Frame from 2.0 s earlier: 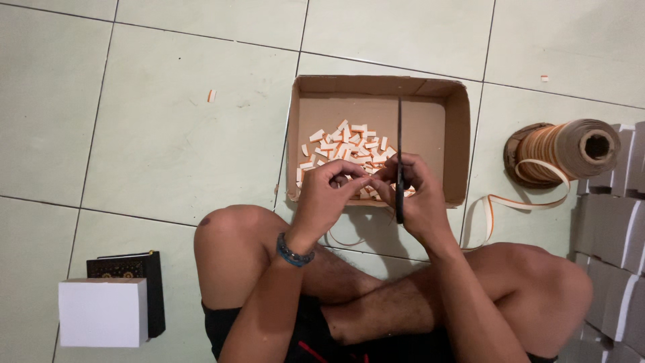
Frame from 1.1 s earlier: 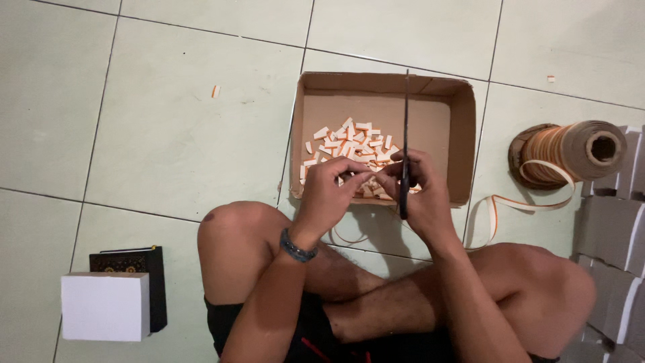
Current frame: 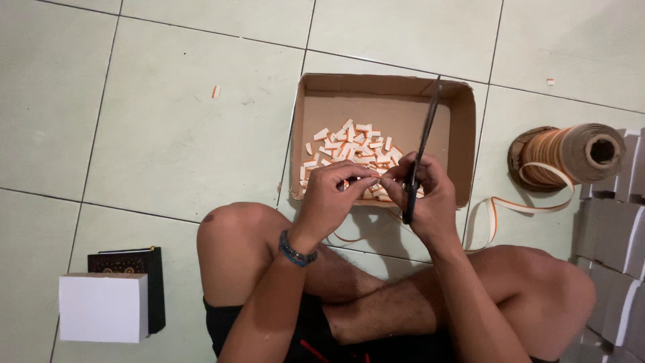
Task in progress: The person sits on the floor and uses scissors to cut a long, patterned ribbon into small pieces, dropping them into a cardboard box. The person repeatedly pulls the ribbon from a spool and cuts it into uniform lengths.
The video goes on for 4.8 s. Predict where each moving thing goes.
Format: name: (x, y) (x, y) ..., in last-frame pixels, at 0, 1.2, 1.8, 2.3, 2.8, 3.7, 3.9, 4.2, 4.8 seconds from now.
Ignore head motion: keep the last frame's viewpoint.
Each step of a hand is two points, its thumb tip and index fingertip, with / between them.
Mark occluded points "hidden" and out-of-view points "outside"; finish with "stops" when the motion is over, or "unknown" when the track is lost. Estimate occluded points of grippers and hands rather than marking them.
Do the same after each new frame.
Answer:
black-handled scissors: (418, 161) (356, 195) (358, 187) (357, 185) (358, 185) (361, 181) (375, 169) (413, 152) (404, 156)
white and orange ribbon: (379, 177) (351, 144) (363, 151) (367, 152) (366, 152) (363, 155) (362, 149) (366, 160) (376, 171)
left hand: (378, 184)/(380, 179) (320, 152)/(322, 146) (341, 159)/(342, 154) (341, 160)/(343, 154) (340, 160)/(342, 155) (348, 161)/(349, 156) (346, 160)/(348, 154) (354, 176)/(351, 151) (368, 189)/(370, 177)
right hand: (380, 188)/(400, 169) (344, 226)/(346, 210) (347, 213)/(347, 202) (345, 213)/(346, 201) (346, 212)/(347, 198) (349, 206)/(348, 200) (356, 195)/(359, 189) (385, 168)/(396, 166) (380, 175)/(393, 171)

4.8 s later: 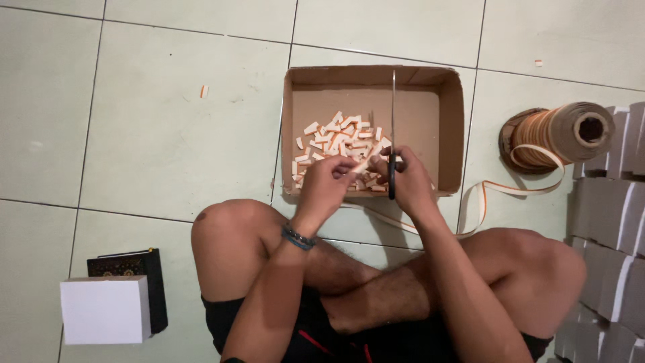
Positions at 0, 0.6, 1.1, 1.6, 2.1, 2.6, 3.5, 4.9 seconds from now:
black-handled scissors: (392, 145) (384, 152) (420, 153) (477, 149) (467, 170) (465, 164) stops
white and orange ribbon: (366, 161) (361, 162) (338, 177) (339, 187) (348, 193) (368, 179) (387, 134) (393, 174)
left hand: (358, 181)/(360, 169) (346, 155)/(351, 147) (338, 169)/(330, 153) (344, 180)/(339, 169) (344, 192)/(338, 180) (355, 175)/(357, 180) (359, 154)/(357, 149) (391, 180)/(393, 171)
right hand: (369, 166)/(383, 161) (361, 191)/(367, 162) (398, 181)/(409, 162) (471, 174)/(499, 158) (463, 169)/(479, 157) (385, 190)/(377, 182) (417, 151)/(412, 144) (398, 183)/(395, 179)

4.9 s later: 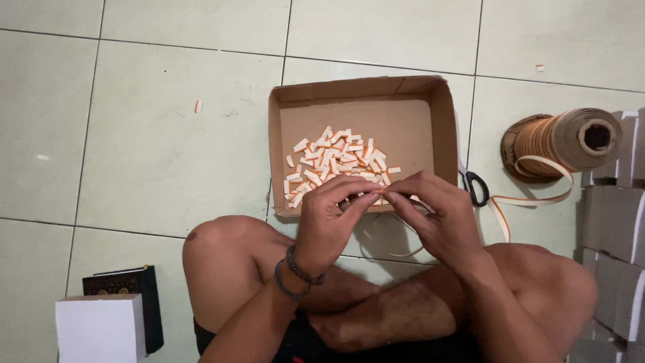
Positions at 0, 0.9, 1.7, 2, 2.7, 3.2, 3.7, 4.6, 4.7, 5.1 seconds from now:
black-handled scissors: (465, 171) (467, 171) (502, 144) (377, 220) (358, 200) (359, 197) (359, 196) (412, 163) (412, 163) (405, 167)
white and orange ribbon: (383, 192) (384, 194) (373, 177) (349, 155) (378, 155) (375, 157) (375, 158) (361, 176) (361, 176) (361, 182)
left hand: (380, 199)/(382, 189) (339, 191)/(337, 186) (328, 181)/(331, 183) (311, 162)/(311, 158) (342, 172)/(342, 166) (342, 173)/(343, 167) (343, 170)/(344, 165) (336, 175)/(338, 162) (335, 176)/(324, 148) (341, 192)/(349, 180)
right hand: (388, 201)/(385, 197) (461, 175)/(482, 164) (497, 177)/(504, 150) (368, 290)/(364, 225) (345, 226)/(347, 207) (344, 224)/(345, 206) (346, 222)/(347, 210) (385, 178)/(393, 177) (386, 178)/(395, 177) (380, 182)/(391, 180)

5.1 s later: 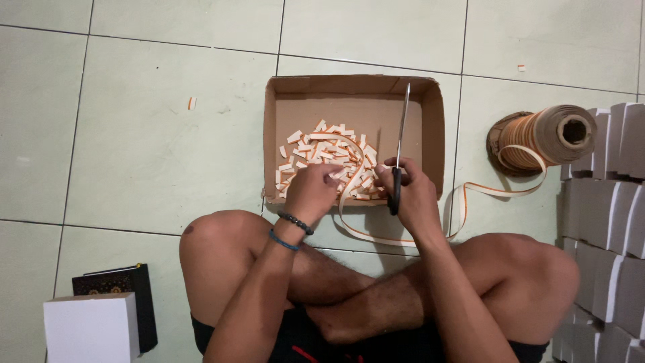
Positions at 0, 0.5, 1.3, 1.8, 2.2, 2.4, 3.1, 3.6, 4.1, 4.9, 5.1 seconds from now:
black-handled scissors: (398, 159) (415, 150) (430, 157) (441, 150) (405, 158) (415, 155) (404, 162) (402, 164) (411, 161) (406, 167) (411, 164)
white and orange ribbon: (355, 175) (383, 199) (375, 150) (379, 184) (374, 174) (378, 169) (373, 176) stops
left hand: (335, 185)/(343, 174) (375, 212)/(386, 200) (344, 166)/(345, 163) (355, 182)/(360, 180) (356, 174)/(362, 171) (358, 174)/(363, 167) (365, 181)/(368, 175) (367, 182)/(368, 176) (368, 182)/(373, 177) (372, 186)/(375, 181) (374, 186)/(376, 178)
right hand: (374, 174)/(384, 172) (383, 174)/(395, 158) (400, 184)/(407, 170) (403, 181)/(424, 155) (382, 186)/(398, 164) (390, 180)/(408, 160) (379, 189)/(395, 166) (371, 192)/(390, 167) (378, 191)/(396, 168) stops

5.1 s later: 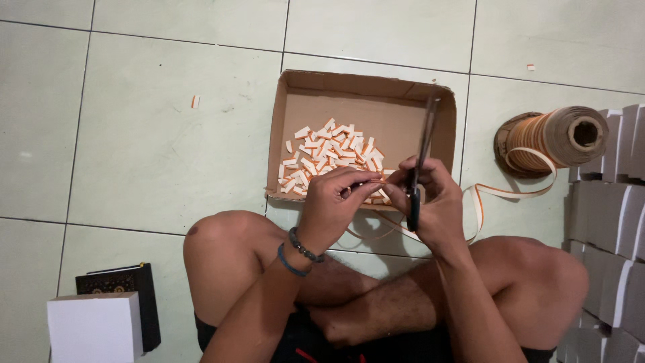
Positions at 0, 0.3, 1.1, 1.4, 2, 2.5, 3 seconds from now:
black-handled scissors: (419, 167) (421, 166) (412, 170) (449, 161) (345, 203) (352, 192) (352, 191)
white and orange ribbon: (383, 182) (383, 183) (381, 183) (363, 163) (352, 154) (367, 156) (366, 156)
left hand: (382, 189)/(384, 181) (379, 188)/(383, 184) (377, 189)/(381, 185) (341, 165)/(343, 165) (318, 152)/(321, 149) (336, 164)/(340, 160) (336, 164)/(338, 160)
right hand: (383, 195)/(403, 171) (383, 195)/(404, 172) (381, 195)/(401, 171) (415, 193)/(426, 157) (335, 230)/(334, 220) (342, 217)/(337, 206) (342, 218)/(337, 203)

